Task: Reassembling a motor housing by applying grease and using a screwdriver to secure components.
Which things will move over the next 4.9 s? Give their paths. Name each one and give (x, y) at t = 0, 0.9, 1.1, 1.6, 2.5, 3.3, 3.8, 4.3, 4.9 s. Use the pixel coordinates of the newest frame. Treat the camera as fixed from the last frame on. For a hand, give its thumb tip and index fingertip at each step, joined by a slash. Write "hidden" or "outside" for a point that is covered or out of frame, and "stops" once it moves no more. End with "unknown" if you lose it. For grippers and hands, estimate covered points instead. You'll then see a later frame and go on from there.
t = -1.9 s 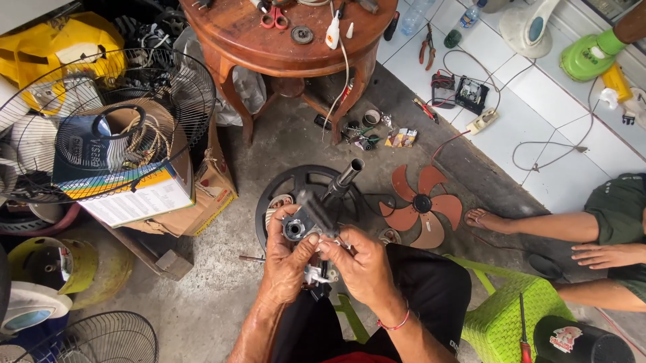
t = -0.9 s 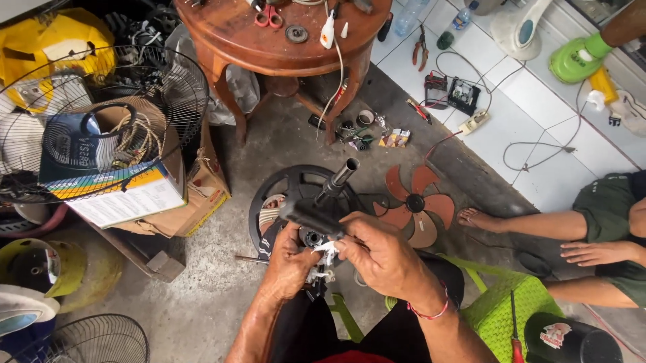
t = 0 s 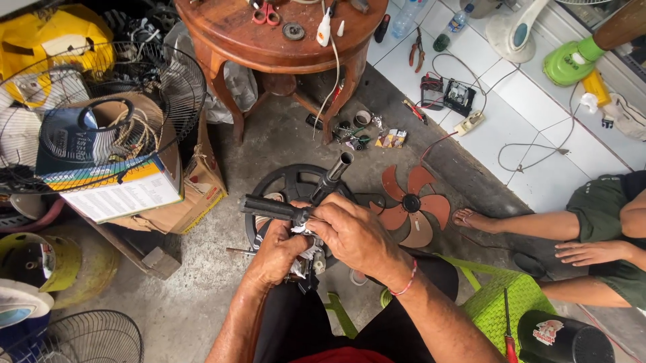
black fan motor housing: (303, 226) (307, 240) (309, 239) (314, 235) (313, 236) (315, 235) (313, 234) stops
black-handled screwdriver: (281, 211) (295, 215) (310, 211) (422, 285) (376, 261) (393, 253) (409, 267) (376, 261) (388, 256)
white cloth scrap: (302, 226) (307, 227) (308, 224) (314, 220) (314, 218) (306, 224) (306, 226) (313, 232) (313, 232)
left hand: (308, 241)/(315, 213) (312, 230)/(319, 214) (322, 219)/(314, 207) (305, 223)/(301, 208) (309, 223)/(321, 227) (309, 228)/(316, 225) (311, 235)/(317, 225) (316, 240)/(322, 227) (318, 237)/(322, 223)
right hand: (311, 224)/(315, 221) (319, 227)/(314, 222) (323, 227)/(321, 209) (369, 261)/(363, 250) (327, 242)/(333, 229) (341, 242)/(341, 232) (355, 245)/(352, 237) (327, 245)/(327, 235) (339, 244)/(328, 233)

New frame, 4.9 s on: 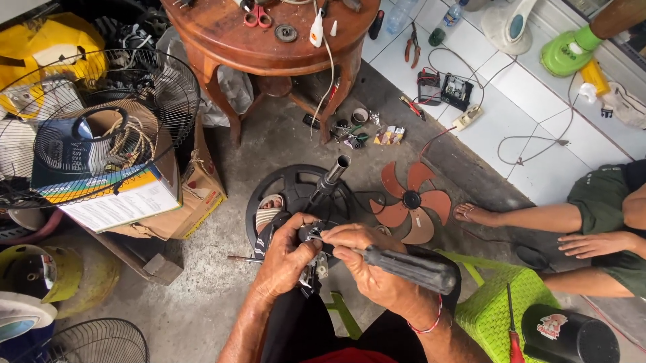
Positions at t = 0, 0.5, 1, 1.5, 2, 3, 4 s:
black fan motor housing: (311, 234) (309, 235) (307, 237) (305, 236) (299, 232) (287, 222) (292, 224)
black-handled screwdriver: (389, 260) (401, 256) (378, 258) (379, 268) (447, 270) (314, 213) (359, 200)
white cloth scrap: (313, 236) hidden hidden hidden hidden (295, 259) (327, 237)
left hand: (318, 241)/(321, 227) (320, 247)/(315, 227) (319, 247)/(316, 229) (318, 245)/(313, 224) (305, 246)/(300, 222) (290, 236)/(277, 215) (289, 242)/(283, 217)
right hand: (339, 250)/(327, 238) (348, 247)/(335, 238) (330, 250)/(323, 236) (329, 253)/(333, 240) (379, 252)/(366, 242) (300, 240)/(297, 238) (339, 236)/(336, 239)

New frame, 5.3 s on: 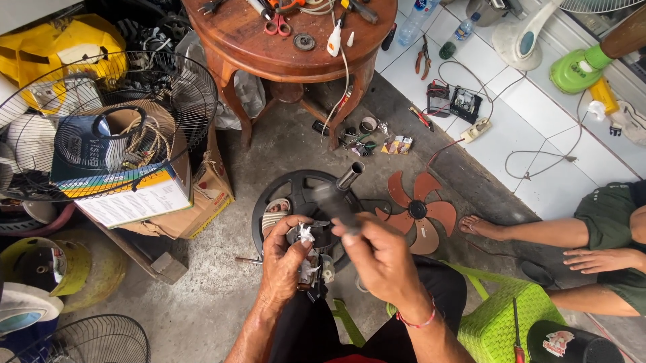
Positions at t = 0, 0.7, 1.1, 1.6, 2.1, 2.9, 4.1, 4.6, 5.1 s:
black fan motor housing: (307, 237) (308, 238) (309, 238) (310, 240) (312, 242) (311, 237) (289, 216) (282, 214) (287, 220)
black-handled screwdriver: (337, 210) (401, 299) (388, 289) (408, 288) (420, 286) (418, 272) (324, 236) (318, 214) (296, 246)
white cloth scrap: (306, 234) (309, 235) (311, 238) (313, 239) (314, 241) (309, 268) (312, 256) (306, 243) (308, 262)
left hand: (308, 242)/(310, 223) (312, 242)/(313, 225) (315, 244)/(315, 225) (322, 247)/(313, 224) (323, 249)/(315, 227) (328, 252)/(310, 222) (298, 225)/(288, 206) (291, 221)/(280, 205) (304, 228)/(282, 213)
right hand: (348, 238)/(334, 228) (352, 273)/(347, 259) (343, 271)/(334, 253) (347, 259)/(340, 252) (353, 256)/(347, 251) (346, 255)/(349, 245) (312, 275)/(321, 252) (318, 242)/(316, 243) (309, 263)/(307, 258)

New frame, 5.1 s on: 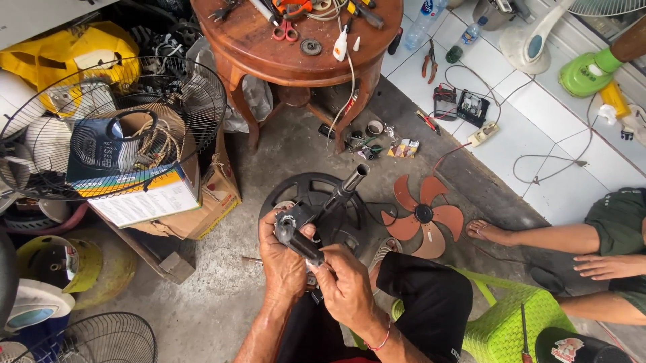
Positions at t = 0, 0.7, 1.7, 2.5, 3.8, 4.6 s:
black fan motor housing: (293, 220) (308, 229) (312, 239) (313, 242) (317, 244) (319, 245)
black-handled screwdriver: (302, 246) (374, 228) (280, 228) (424, 288) (408, 282) (400, 268)
white cloth scrap: (313, 262) (341, 235) (316, 237) (314, 236) (321, 278) (326, 293)
left hand: (310, 228)/(288, 213) (324, 235)/(302, 218) (335, 245)/(328, 224) (311, 241)/(319, 227) (319, 246)/(324, 233) (327, 251)/(328, 234)
right hand: (314, 263)/(312, 258) (357, 234)/(350, 227) (330, 234)/(323, 230) (361, 263)/(355, 253) (347, 260)/(346, 250) (342, 254)/(339, 242)

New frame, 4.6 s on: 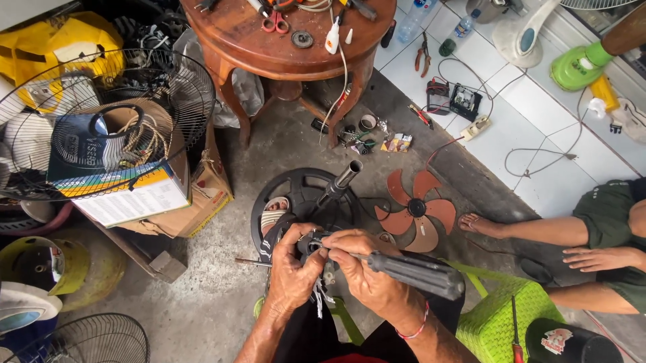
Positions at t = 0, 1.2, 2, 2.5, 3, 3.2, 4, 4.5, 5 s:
black fan motor housing: (312, 244) (315, 241) (286, 229) (303, 262) (295, 264) (291, 264) (292, 219) (301, 226) (305, 227)
black-handled screwdriver: (394, 267) (411, 276) (322, 81) outside (314, 7) stops
white cloth scrap: (320, 292) (318, 293) (300, 277) hidden hidden hidden (300, 268) (308, 273) (311, 276)
small white squeeze bottle: (332, 38) (332, 38) (332, 38) (332, 38) (333, 39) (338, 41) (325, 217) (330, 214) (332, 215)
left hand: (320, 250)/(321, 233) (334, 252)/(314, 227) (291, 239)/(284, 222) (279, 268)/(292, 259) unknown
right hand: (335, 254)/(332, 242) (346, 256)/(351, 250) (338, 114)/(338, 105) (312, 28)/(315, 17) (328, 54)/(344, 39) (331, 49)/(342, 46) (336, 226)/(330, 207) (344, 218)/(341, 203) (346, 218)/(342, 203)

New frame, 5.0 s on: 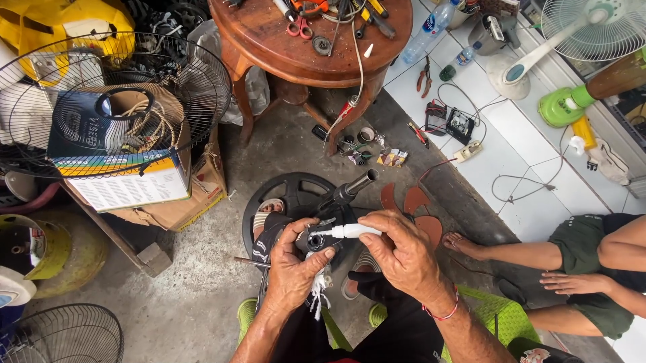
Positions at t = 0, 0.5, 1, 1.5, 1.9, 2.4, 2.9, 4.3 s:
small white squeeze bottle: (351, 231) (351, 231) (350, 232) (350, 231) (347, 234) (350, 238) (350, 242) (340, 247)
right hand: (365, 235)/(361, 220) (365, 236)/(361, 222) (365, 237)/(362, 223) (365, 237)/(362, 223) (362, 242)/(359, 227) (366, 246)/(364, 231) (365, 249)/(364, 237) (357, 253)/(352, 243)

